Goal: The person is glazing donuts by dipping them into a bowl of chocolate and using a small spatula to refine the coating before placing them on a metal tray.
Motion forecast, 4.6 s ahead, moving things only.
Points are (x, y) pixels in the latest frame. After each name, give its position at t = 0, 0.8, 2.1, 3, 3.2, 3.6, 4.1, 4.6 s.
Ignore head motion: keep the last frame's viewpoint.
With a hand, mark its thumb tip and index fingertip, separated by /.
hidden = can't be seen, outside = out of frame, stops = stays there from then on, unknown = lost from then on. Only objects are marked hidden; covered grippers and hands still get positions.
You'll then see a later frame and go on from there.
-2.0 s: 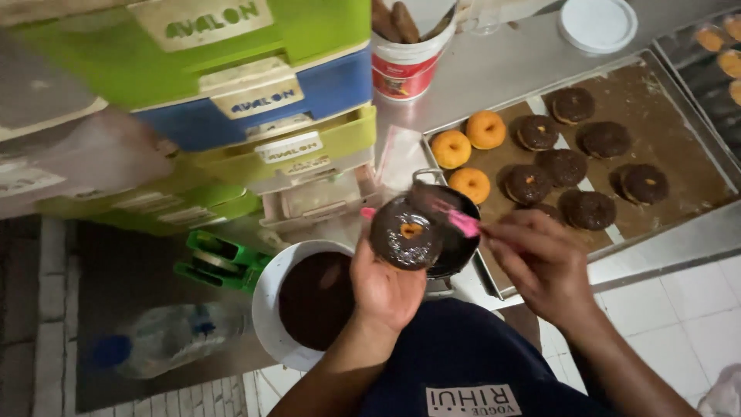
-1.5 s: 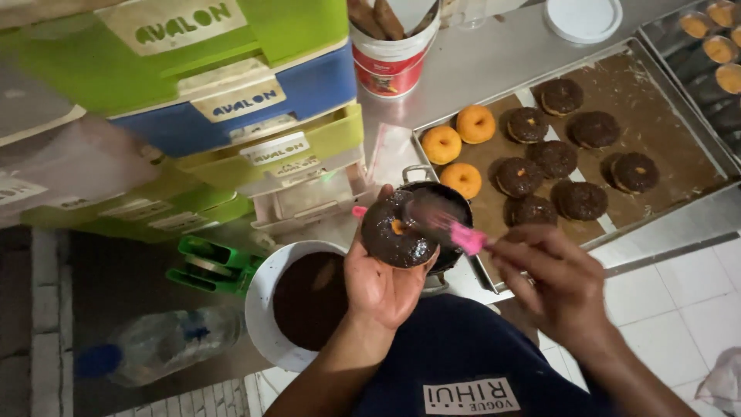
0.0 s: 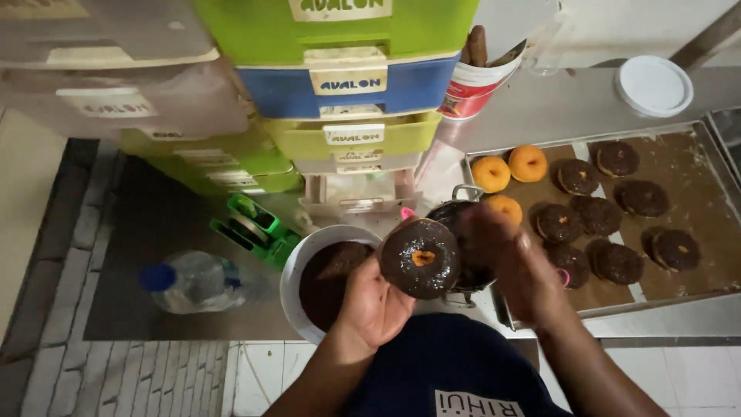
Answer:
chocolate-glazed donut: (420, 257) (330, 301) (542, 247) (530, 306) stops
golden ring donut: (504, 211) (504, 211) (504, 211) (504, 211) (504, 211) (504, 211) (578, 279) (323, 362)
pink spatula: (521, 249) (518, 272) (518, 272) (518, 272) (518, 272) (518, 272) (508, 268) (499, 264)
left hand: (396, 246)/(416, 222) (196, 309)/(182, 285) (187, 326)/(181, 290) (369, 286)/(375, 274) (427, 306)/(428, 285) (455, 415)/(441, 391) (450, 313)/(497, 295) (290, 303)/(345, 306)
right hand: (522, 238)/(477, 208) (351, 344)/(366, 317) (623, 220)/(552, 217) (639, 315)/(616, 306) (561, 248)/(563, 225) (501, 211)/(490, 200) (591, 267)/(539, 237) (533, 279)/(496, 263)

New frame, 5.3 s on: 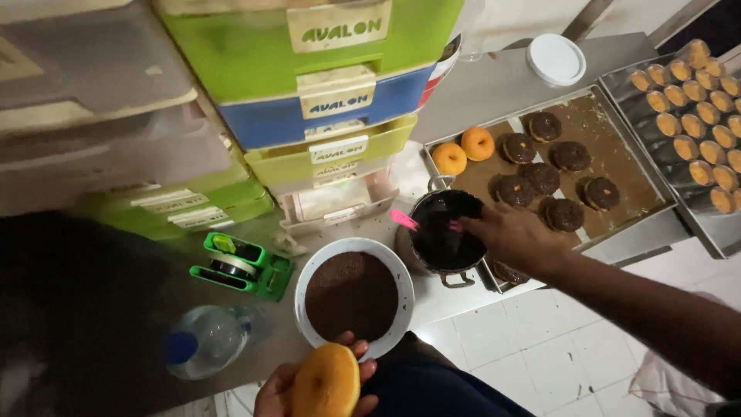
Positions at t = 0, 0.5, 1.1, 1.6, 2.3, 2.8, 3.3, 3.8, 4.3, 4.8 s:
golden ring donut: (325, 381) (337, 323) (458, 212) (465, 215) (456, 205) (446, 212) (383, 239) (435, 221) (457, 217) (452, 221)
pink spatula: (459, 226) (491, 234) (485, 219) (474, 235) (487, 238) (492, 229) (449, 231) (510, 228) (495, 222) (468, 222)
left hand: (302, 366)/(347, 336) (304, 315)/(339, 284) (426, 198)/(448, 174) (429, 197)/(460, 182) (421, 190)/(446, 172) (411, 207)/(428, 179) (350, 248)/(358, 215) (400, 215)/(419, 190) (423, 212)/(444, 188) (417, 211)/(443, 191)
right hand: (489, 246)/(456, 221) (528, 248)/(511, 231) (531, 250)/(523, 223) (524, 252)/(512, 235) (544, 247)/(529, 233) (542, 257)/(534, 231) (475, 239)/(453, 228) (552, 250)/(538, 231) (542, 249)/(532, 228) (523, 247)/(505, 227)

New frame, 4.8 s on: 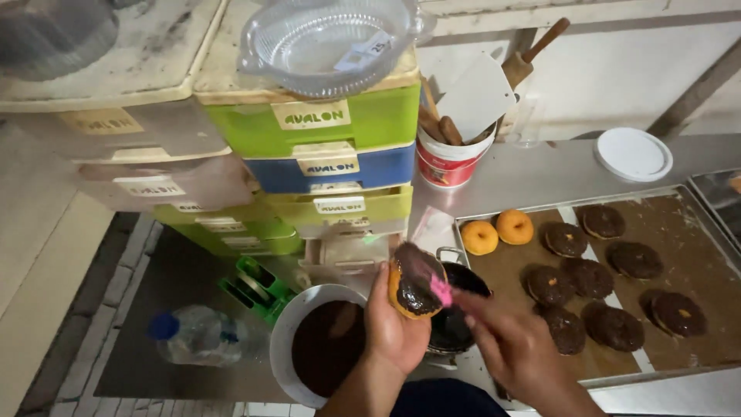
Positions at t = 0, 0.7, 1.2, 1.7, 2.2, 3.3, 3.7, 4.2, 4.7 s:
golden ring donut: (416, 281) (406, 278) (418, 284) (424, 281) (428, 290) (425, 346) (422, 320) (420, 265) (416, 265)
pink spatula: (439, 288) (471, 308) (476, 321) (498, 298) (490, 303) (493, 321) (500, 304) (457, 323) (480, 293)
left hand: (383, 264)/(414, 251) (376, 261)/(406, 250) (389, 265)/(419, 256) (391, 264)/(418, 246) (403, 269)/(435, 258) (416, 297)/(459, 319) (405, 284)/(446, 293) (395, 254)/(414, 238) (378, 253)/(419, 248)
right hand: (472, 322)/(455, 295) (508, 350)/(492, 318) (502, 353)/(499, 341) (522, 341)/(519, 309) (523, 342)/(518, 328) (523, 346)/(515, 324) (529, 334)/(522, 314) (483, 355)/(475, 332) (503, 327)/(497, 301)

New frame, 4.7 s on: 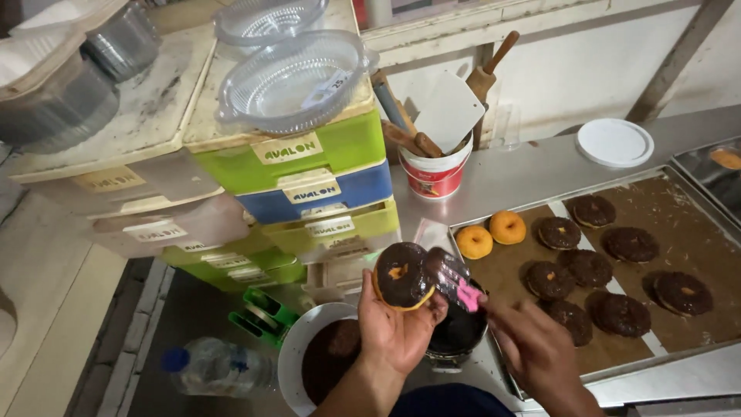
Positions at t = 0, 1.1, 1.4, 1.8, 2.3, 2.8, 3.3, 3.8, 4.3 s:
pink spatula: (467, 294) (467, 279) (472, 272) (444, 319) (465, 297) (477, 272) (444, 310) (446, 320) (463, 293)
left hand: (367, 269)/(405, 258) (385, 269)/(407, 257) (383, 275)/(409, 261) (383, 268)/(412, 250) (388, 268)/(416, 246) (383, 273)/(406, 256) (387, 268)/(406, 255) (378, 266)/(410, 248) (374, 267)/(398, 245)
right hand: (493, 325)/(482, 300) (491, 307)/(483, 291) (496, 303)/(487, 283) (470, 346)/(461, 324) (491, 327)/(483, 304) (501, 298)/(493, 279) (473, 338)/(462, 314) (476, 346)/(464, 323) (491, 322)/(479, 300)

